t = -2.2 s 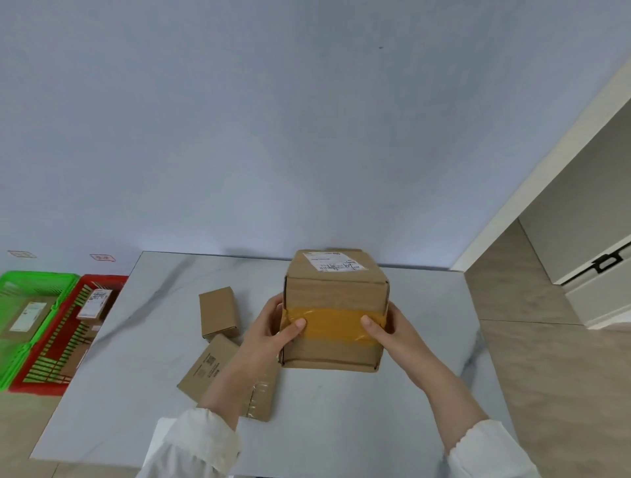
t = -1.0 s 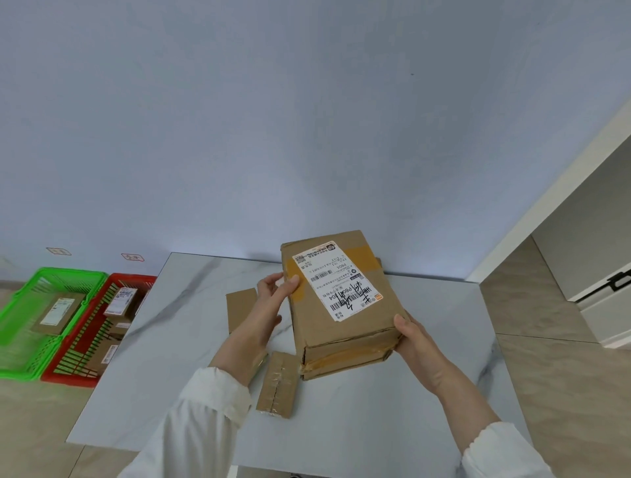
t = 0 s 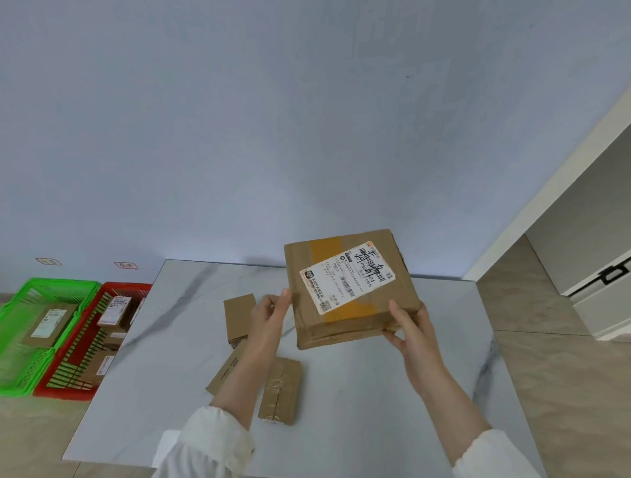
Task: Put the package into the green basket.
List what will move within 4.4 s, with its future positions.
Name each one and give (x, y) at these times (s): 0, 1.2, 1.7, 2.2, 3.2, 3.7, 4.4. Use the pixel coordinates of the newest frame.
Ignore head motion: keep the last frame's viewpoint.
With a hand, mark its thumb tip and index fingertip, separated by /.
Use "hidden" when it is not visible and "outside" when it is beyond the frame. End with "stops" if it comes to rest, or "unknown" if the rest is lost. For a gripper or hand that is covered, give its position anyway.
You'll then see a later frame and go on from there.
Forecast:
large cardboard box with orange tape: (350, 287) (357, 292) (362, 237) (272, 264) outside outside outside
left hand: (285, 287)/(289, 300) (321, 317)/(310, 299) (319, 274)/(308, 253) (227, 316)/(222, 291) outside outside outside
right hand: (387, 301)/(392, 291) (378, 316)/(389, 290) (387, 271)/(403, 245) (300, 296)/(311, 264) outside outside outside

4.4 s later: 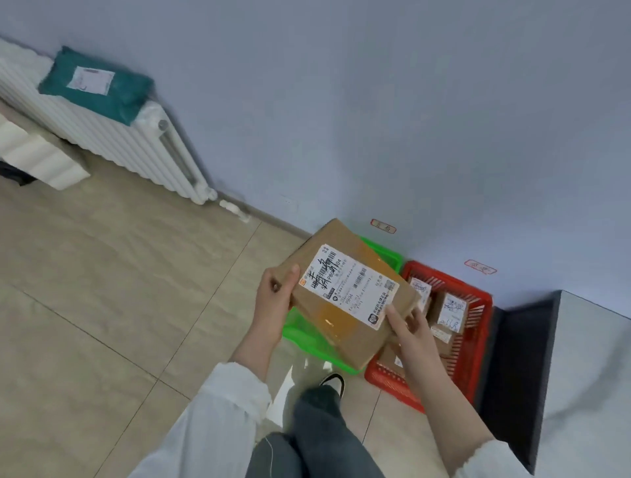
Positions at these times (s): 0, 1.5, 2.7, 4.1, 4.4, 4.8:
large cardboard box with orange tape: (345, 293) (322, 317) stops
left hand: (302, 262)/(291, 276) (321, 313)/(324, 295) (357, 317)/(361, 317) outside outside outside
right hand: (383, 307)/(401, 292) (327, 313)/(339, 304) (382, 328)/(381, 320) outside outside outside

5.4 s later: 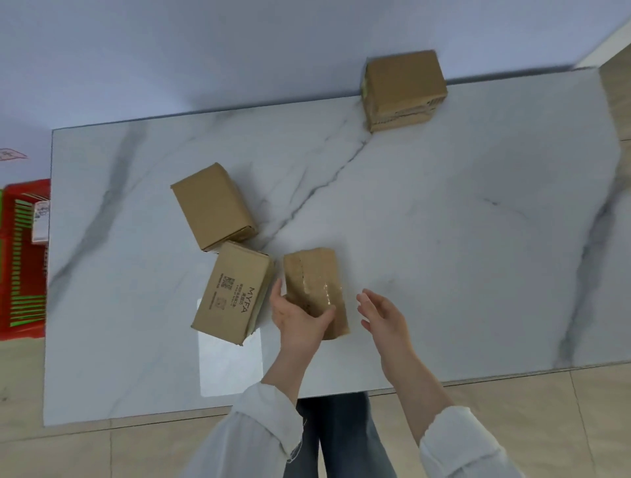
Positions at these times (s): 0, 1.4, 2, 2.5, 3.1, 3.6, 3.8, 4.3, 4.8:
small narrow cardboard box with clear tape: (315, 293) (300, 156) (67, 322) outside outside outside outside outside outside
left hand: (334, 307)/(279, 279) (168, 288)/(170, 179) outside outside outside outside outside outside outside
right hand: (357, 295)/(360, 290) (330, 353)/(352, 241) (75, 465)/(93, 360) outside outside outside outside outside outside

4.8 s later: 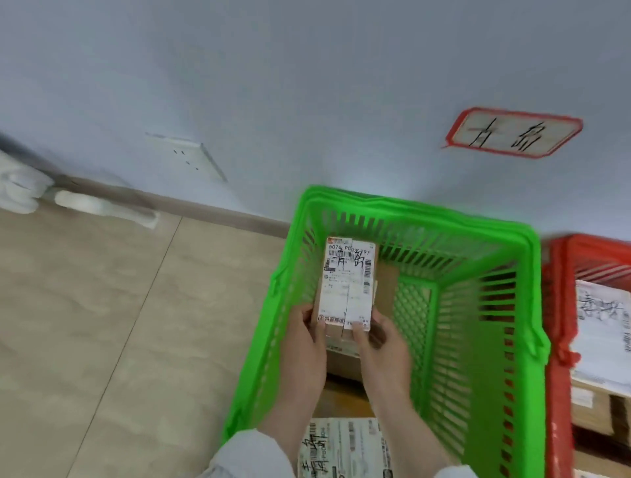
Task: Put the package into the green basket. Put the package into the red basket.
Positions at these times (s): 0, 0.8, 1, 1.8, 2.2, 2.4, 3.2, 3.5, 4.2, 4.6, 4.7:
small narrow cardboard box with clear tape: (347, 288) (352, 270) (352, 270) (348, 283) stops
left hand: (321, 315)/(318, 301) (345, 278)/(341, 246) (346, 280)/(343, 246) unknown
right hand: (353, 323)/(361, 304) (353, 273)/(360, 247) (352, 273)/(360, 248) unknown

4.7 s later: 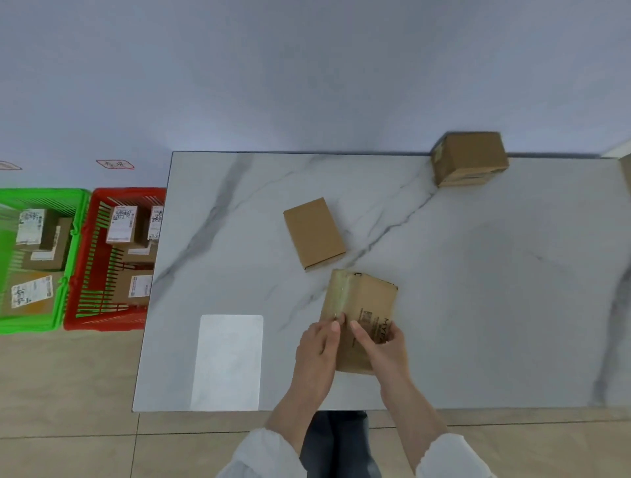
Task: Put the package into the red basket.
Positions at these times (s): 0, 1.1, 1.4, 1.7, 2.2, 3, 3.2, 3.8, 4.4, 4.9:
cardboard box with MYFA print and blue-marked label: (359, 320) (487, 261) (486, 270) (519, 260) (467, 330) (484, 268) (418, 293) outside outside outside
left hand: (334, 320)/(346, 313) (616, 417)/(515, 169) outside/(437, 162) (578, 257)/(499, 145) (600, 341)/(532, 262) (495, 316)/(469, 257) (398, 368)/(383, 292) outside outside outside
right hand: (349, 322)/(377, 316) outside/(496, 247) (566, 294)/(567, 207) outside/(587, 218) outside/(537, 266) (562, 327)/(511, 264) (481, 338)/(429, 295) outside outside (7, 281)/(8, 277)

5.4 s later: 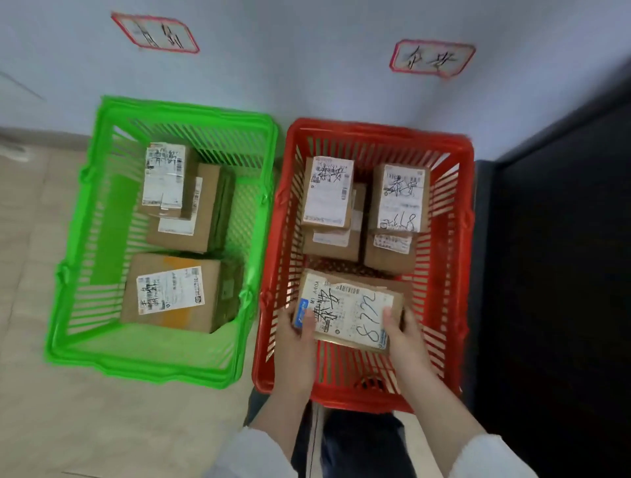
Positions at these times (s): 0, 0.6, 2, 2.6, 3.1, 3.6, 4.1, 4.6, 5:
cardboard box with MYFA print and blue-marked label: (349, 313) (334, 304) (329, 306) stops
left hand: (310, 306)/(304, 298) (321, 295)/(317, 267) unknown
right hand: (384, 304)/(393, 291) (345, 293)/(367, 264) unknown

